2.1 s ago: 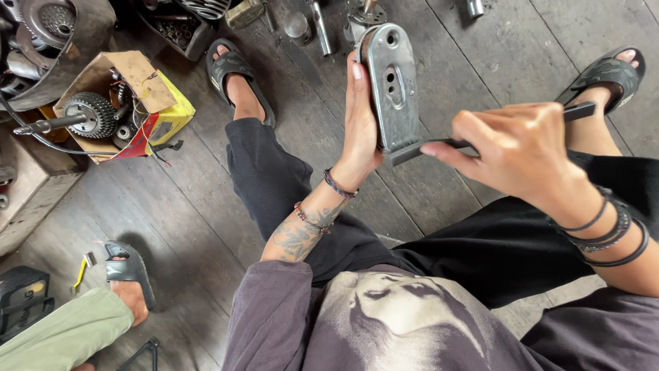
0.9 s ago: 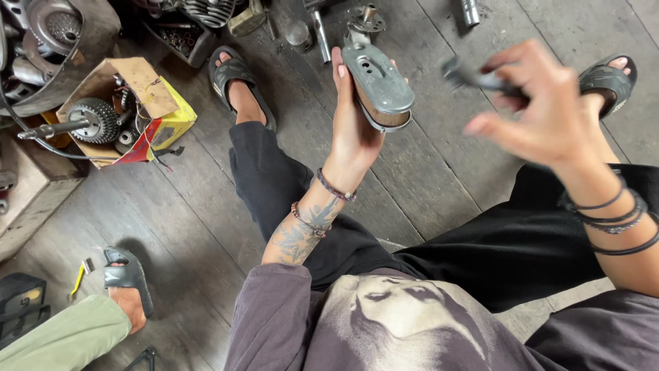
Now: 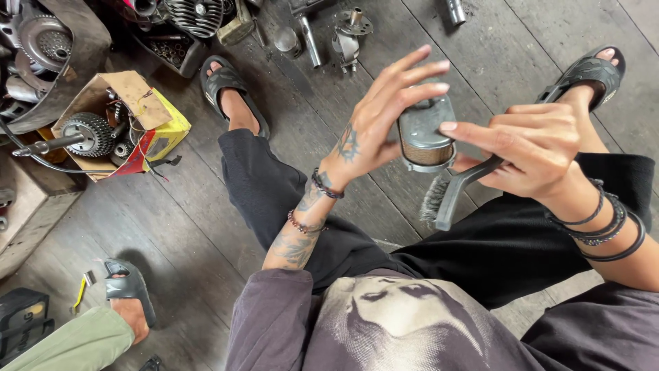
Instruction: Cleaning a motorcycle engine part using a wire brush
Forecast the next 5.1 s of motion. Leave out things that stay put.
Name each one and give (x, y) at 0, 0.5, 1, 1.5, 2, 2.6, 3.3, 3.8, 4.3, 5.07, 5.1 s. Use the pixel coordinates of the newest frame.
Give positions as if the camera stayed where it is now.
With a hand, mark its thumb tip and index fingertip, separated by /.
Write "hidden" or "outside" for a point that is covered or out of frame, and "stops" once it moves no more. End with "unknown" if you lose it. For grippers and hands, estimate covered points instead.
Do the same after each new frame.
oval metal air filter: (426, 128) (410, 118) (416, 125) (418, 130) (423, 125) (431, 128) (406, 144) (407, 140) stops
black-handled wire brush: (484, 168) (549, 105) (508, 119) (505, 116) (510, 115) (510, 125) (503, 100) (497, 99) (494, 119) (491, 120) (491, 114)
left hand: (434, 140)/(444, 90) (388, 116)/(421, 87) (393, 126)/(430, 92) (397, 126)/(433, 99) (381, 90)/(425, 89) (387, 96)/(434, 95) (401, 129)/(427, 108) (402, 129)/(430, 108) (411, 132)/(439, 115) (408, 130)/(433, 112) (409, 131)/(434, 112)
right hand: (453, 167)/(450, 124) (532, 103)/(541, 104) (469, 140)/(500, 122) (473, 137)/(502, 121) (470, 140)/(507, 120) (460, 144)/(516, 129) (469, 112)/(495, 102) (465, 110)/(490, 104) (461, 140)/(487, 123) stops

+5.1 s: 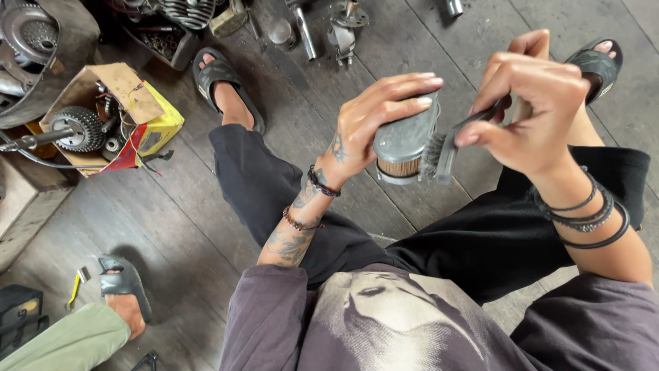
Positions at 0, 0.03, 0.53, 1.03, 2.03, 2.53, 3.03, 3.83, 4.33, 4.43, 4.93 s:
oval metal air filter: (405, 136) (405, 135) (412, 124) (423, 104) (429, 107) (429, 105) (429, 105) (428, 115) (429, 105) (431, 104) (418, 99)
black-handled wire brush: (486, 113) (486, 107) (496, 102) (531, 100) (546, 98) (560, 88) (537, 107) (603, 73) (561, 88) (527, 116) (570, 79)
left hand: (402, 124)/(427, 105) (403, 125)/(428, 105) (392, 121)/(426, 93) (377, 119)/(412, 76) (381, 105)/(421, 76) (408, 98)/(421, 73) (399, 94)/(421, 75) (408, 106)/(423, 80) (404, 97)/(422, 74) (391, 84)/(425, 76) (392, 132)/(398, 100)
right hand: (458, 128)/(481, 109) (456, 132)/(479, 113) (468, 121)/(489, 108) (476, 111)/(540, 109) (496, 112)/(558, 93) (512, 101)/(575, 91) (480, 120)/(544, 110) (566, 64)/(598, 71) (508, 102)/(574, 94) (457, 124)/(537, 120) (515, 76)/(571, 87)

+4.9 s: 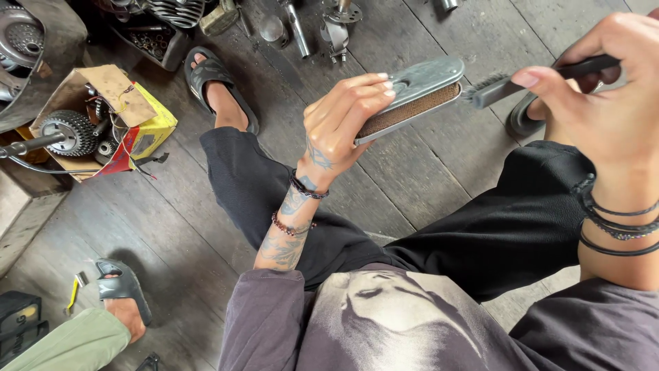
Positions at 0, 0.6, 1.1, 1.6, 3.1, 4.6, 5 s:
oval metal air filter: (410, 97) (418, 94) (421, 96) (418, 99) (410, 96) (381, 128) (386, 133)
black-handled wire brush: (566, 71) (520, 90) (529, 74) (503, 93) (545, 57) (500, 88) (457, 130)
left hand: (384, 132)/(389, 98) (388, 118)/(397, 108) (391, 116)/(402, 114) (405, 123)/(375, 100) (375, 117)/(383, 110) (359, 82)/(412, 81) (393, 98)/(415, 95)
right hand: (510, 70)/(567, 79) (461, 103)/(529, 98) (471, 81)/(539, 76) (432, 108)/(495, 100) (492, 58)/(546, 58) (462, 102)/(494, 94) (412, 153)/(450, 134)

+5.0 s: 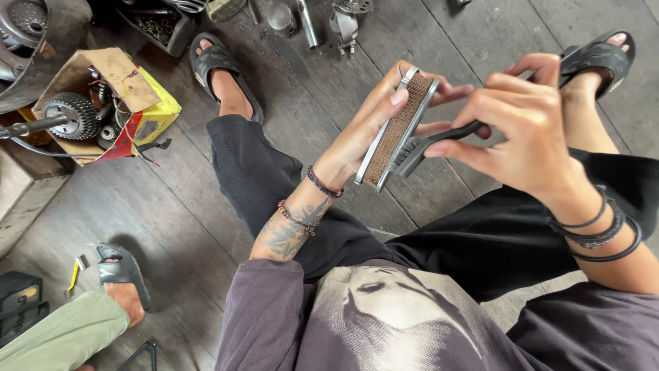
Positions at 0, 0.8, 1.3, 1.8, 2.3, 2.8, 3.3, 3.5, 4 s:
oval metal air filter: (396, 129) (395, 127) (397, 115) (396, 112) (393, 114) (395, 116) (393, 115) (398, 120) (405, 120)
black-handled wire brush: (468, 129) (494, 98) (469, 108) (463, 126) (489, 104) (458, 135) (473, 121) (480, 111) (499, 87)
left hand: (407, 94)/(428, 91) (399, 91)/(431, 88) (387, 64)/(430, 64) (387, 63)/(433, 59) (379, 63)/(426, 64) (388, 66)/(433, 64) (380, 65)/(427, 61) (390, 74)/(435, 69) (392, 62)/(441, 62)
right hand: (422, 151)/(461, 132) (441, 118)/(488, 102) (415, 124)/(464, 108) (420, 135)/(472, 120) (434, 122)/(492, 105) (409, 150)/(461, 133) (422, 131)/(476, 121) (432, 131)/(477, 114) (460, 91)/(498, 85)

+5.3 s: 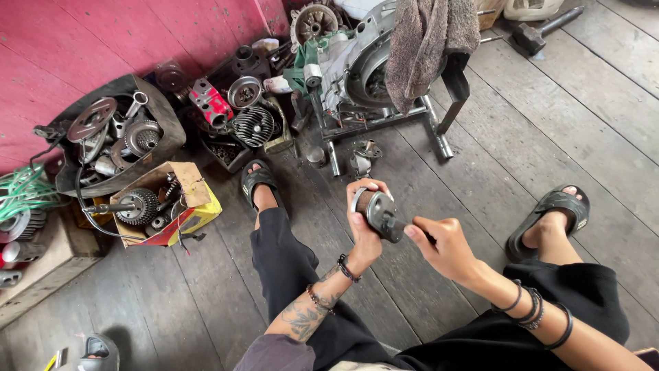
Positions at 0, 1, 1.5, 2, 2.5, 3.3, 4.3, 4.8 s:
oval metal air filter: (377, 213) (367, 209) (366, 207) (360, 205) (361, 206) (365, 207) (388, 216) (386, 213)
black-handled wire brush: (424, 235) (416, 236) (416, 242) (412, 231) (413, 228) (410, 233) (422, 233) (423, 225)
left hand: (350, 221)/(377, 190) (341, 218)/(364, 187) (335, 212)/(358, 183) (328, 207)/(352, 180) (328, 207)/(353, 179) (327, 208)/(352, 182) (364, 216)/(391, 195) (361, 205)/(390, 189)
right hand: (409, 223)/(430, 245) (404, 228)/(421, 246) (402, 235)/(417, 252) (399, 227)/(412, 246) (403, 222)/(416, 241) (398, 226)/(413, 243) (411, 222)/(428, 241) (409, 217)/(428, 236)

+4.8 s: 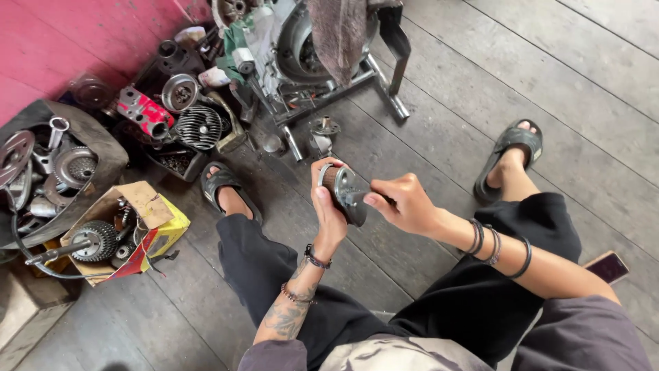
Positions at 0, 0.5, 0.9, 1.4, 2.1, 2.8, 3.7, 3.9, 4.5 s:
black-handled wire brush: (383, 196) (394, 186) (403, 168) (408, 176) (420, 180) (400, 186) (432, 175) (419, 173) (406, 203)
left hand: (314, 192)/(343, 167) (322, 175)/(353, 161) (329, 181)/(351, 161) (316, 179)/(357, 166) (330, 178)/(355, 167) (323, 177)/(358, 169) (323, 169)/(362, 172) (329, 171)/(364, 172) (322, 165)/(363, 171)
right hand: (367, 192)/(391, 205) (375, 181)/(402, 193) (387, 163)/(417, 178) (395, 172)/(420, 185) (398, 183)/(411, 182) (397, 184)/(408, 190) (413, 174)/(426, 173) (397, 171)/(417, 180) (384, 202)/(401, 206)

